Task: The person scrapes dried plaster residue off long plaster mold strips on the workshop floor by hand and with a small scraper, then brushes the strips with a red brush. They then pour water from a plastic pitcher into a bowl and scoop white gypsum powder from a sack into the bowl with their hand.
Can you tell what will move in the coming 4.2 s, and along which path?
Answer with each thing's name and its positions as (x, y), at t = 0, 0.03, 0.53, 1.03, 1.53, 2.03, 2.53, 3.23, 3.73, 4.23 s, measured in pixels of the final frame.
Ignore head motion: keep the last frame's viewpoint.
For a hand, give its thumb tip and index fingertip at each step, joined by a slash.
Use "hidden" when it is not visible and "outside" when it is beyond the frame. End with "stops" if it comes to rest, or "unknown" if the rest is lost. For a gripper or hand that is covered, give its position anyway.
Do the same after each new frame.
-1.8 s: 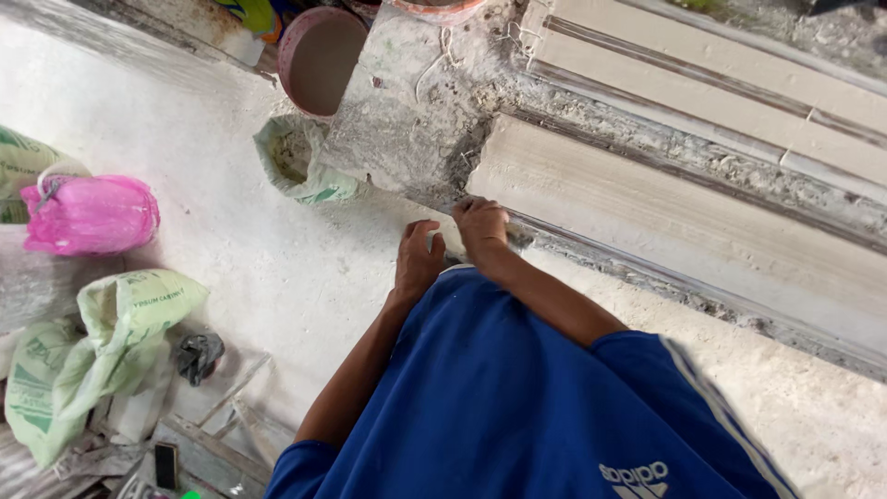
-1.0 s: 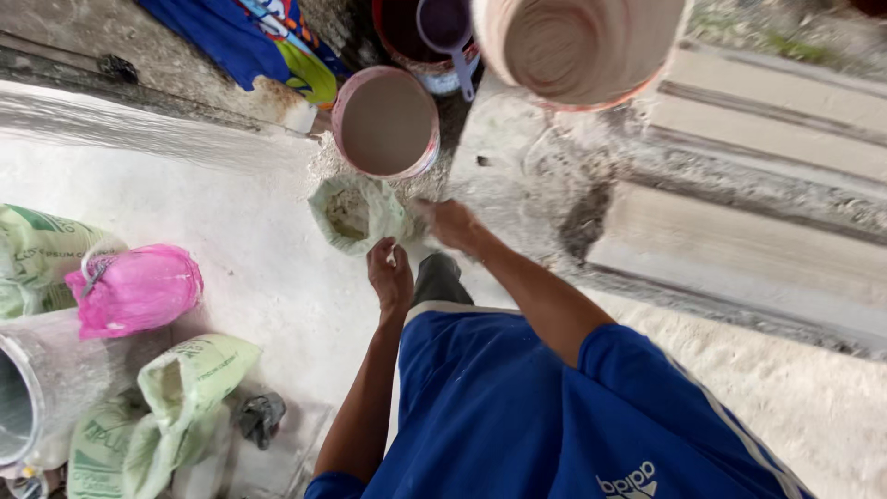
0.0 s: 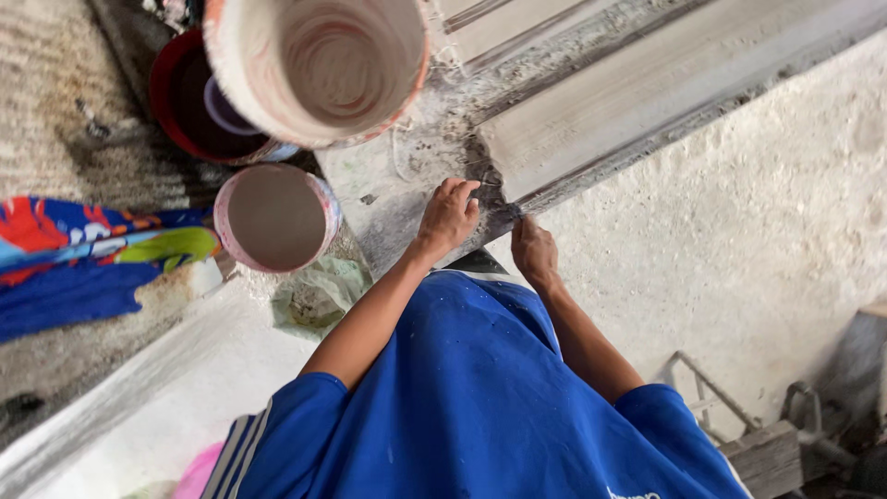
small metal scraper: (517, 215) (514, 215) (509, 212) (511, 212) (506, 208) (504, 201) (506, 199) (509, 202) (507, 222) (522, 237)
left hand: (476, 201)/(476, 182) (479, 200)/(480, 180) (494, 190)/(490, 183) (499, 196)/(492, 186) (496, 198)/(492, 189) (496, 193)/(494, 191) (495, 194)/(496, 192) (494, 179)/(495, 180) (491, 198)/(496, 197) (496, 190)/(502, 191)
right hand: (514, 217)/(521, 224) (512, 217)/(519, 225) (507, 216)/(511, 216) (507, 216)/(513, 216) (505, 206)/(509, 209) (502, 201)/(509, 207) (503, 195)/(508, 203) (508, 195)/(514, 203) (502, 193)/(510, 202) (502, 189)/(507, 194)

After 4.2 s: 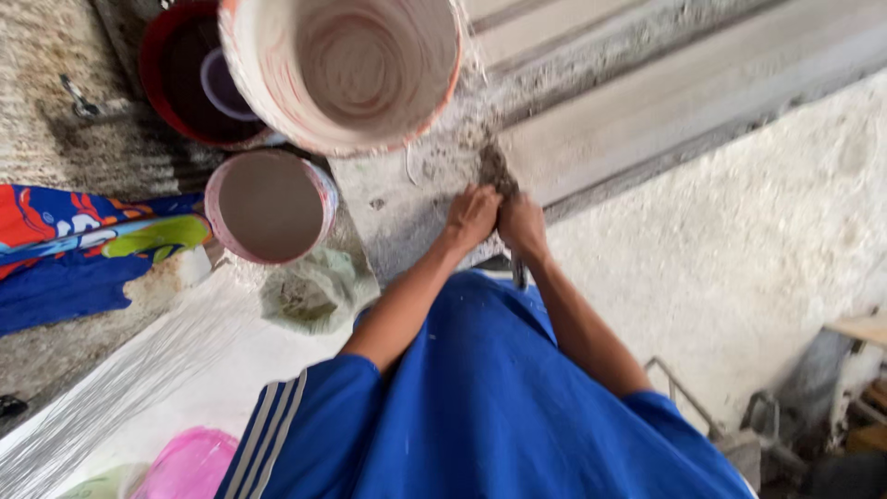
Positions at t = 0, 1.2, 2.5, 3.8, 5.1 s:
small metal scraper: (517, 249) (517, 196) (530, 219) (541, 224) (503, 194)
left hand: (494, 201)/(499, 202) (498, 210)/(505, 204) (512, 170)/(510, 164) (508, 195)/(516, 189) (469, 163)/(466, 164)
right hand: (499, 201)/(504, 205) (519, 198)/(527, 198) (509, 175)/(523, 186) (509, 165)/(521, 167) (474, 179)/(474, 171)

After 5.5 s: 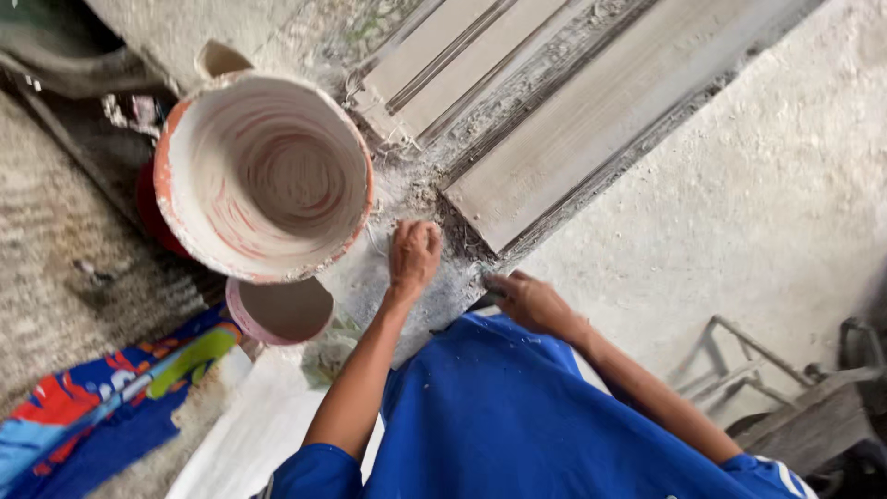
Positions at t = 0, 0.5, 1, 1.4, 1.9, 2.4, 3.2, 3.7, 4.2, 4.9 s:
small metal scraper: (496, 286) (453, 241) (422, 236) (428, 248) (434, 218) (431, 213) (375, 304) (365, 282) (428, 276) (509, 269)
left hand: (439, 229)/(432, 226) (448, 216)/(442, 194) (417, 202)/(416, 190) (420, 188)/(420, 177) (400, 198)/(397, 182) (407, 221)/(398, 213) (305, 298)/(314, 297) (353, 294)/(376, 281) (339, 303)/(360, 291) (347, 307)/(345, 307)
right hand: (502, 301)/(486, 276) (438, 259)/(436, 263) (414, 243)/(414, 257) (432, 261)/(427, 246) (435, 241)/(434, 222) (429, 234)/(434, 199) (387, 305)/(380, 295) (390, 291)/(368, 277) (384, 289)/(381, 282) (502, 267)/(508, 246)

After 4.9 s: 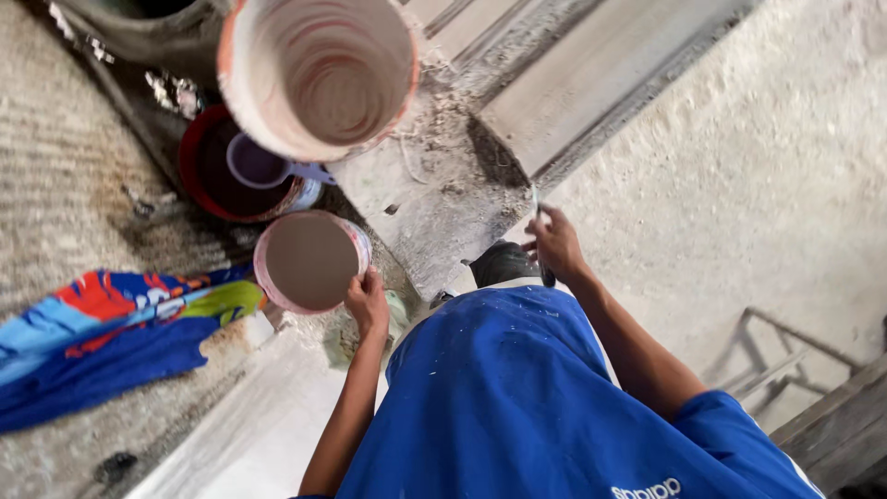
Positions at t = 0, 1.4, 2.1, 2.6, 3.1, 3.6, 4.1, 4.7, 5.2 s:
small metal scraper: (538, 222) hidden (608, 134) (624, 121) (642, 94) (723, 35) outside outside outside
left hand: (375, 263)/(372, 266) (544, 139)/(510, 97) (548, 136)/(515, 91) (665, 32)/outside (662, 42)/outside (654, 45)/(629, 5) (628, 68)/(609, 29) (619, 74)/(602, 30) outside

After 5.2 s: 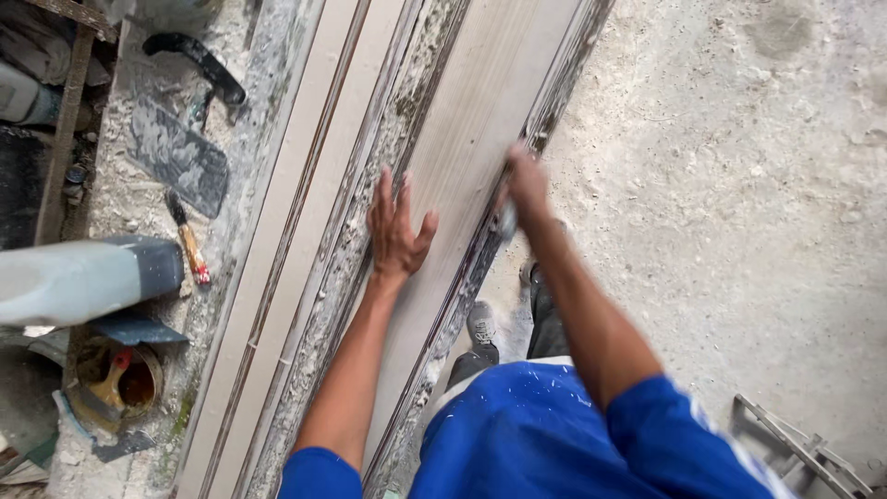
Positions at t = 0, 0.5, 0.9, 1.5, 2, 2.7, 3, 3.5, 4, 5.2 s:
small metal scraper: (507, 208) (499, 206) outside outside (571, 92) outside outside outside outside outside
left hand: (443, 206)/(406, 159) (505, 76)/(477, 38) (500, 83)/(473, 46) (550, 15)/outside (533, 46)/(505, 1) outside outside outside outside outside
right hand: (508, 137)/(497, 152) (519, 112)/(513, 114) outside outside outside/(570, 17) outside outside outside outside outside

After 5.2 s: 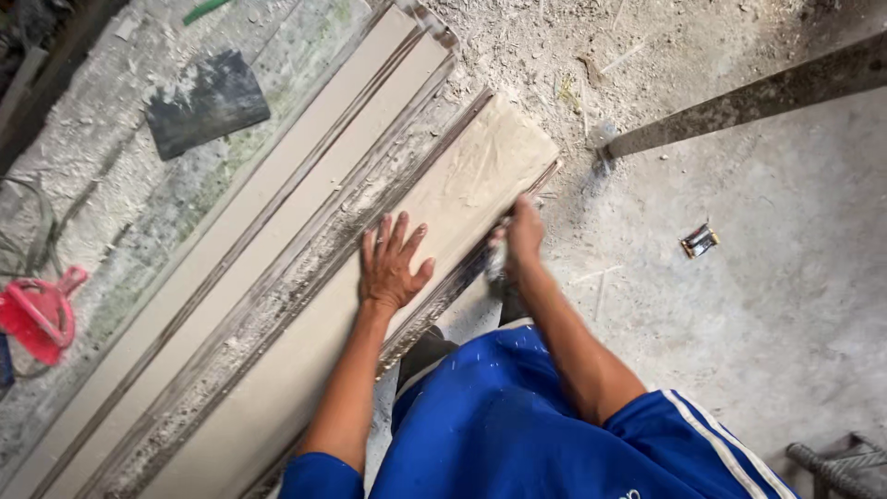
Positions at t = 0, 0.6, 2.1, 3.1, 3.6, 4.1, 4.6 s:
small metal scraper: (499, 249) (525, 206) (373, 318) (243, 427) (286, 369) (240, 409) outside
left hand: (434, 257)/(425, 221) (425, 252)/(403, 224) (379, 334)/(359, 330) (286, 426)/(266, 437) (279, 422)/(260, 421) outside outside
right hand: (528, 185)/(514, 191) (547, 215)/(533, 194) (384, 328)/(374, 317) (225, 466)/(236, 442) (283, 387)/(285, 359) (241, 421)/(235, 423) outside

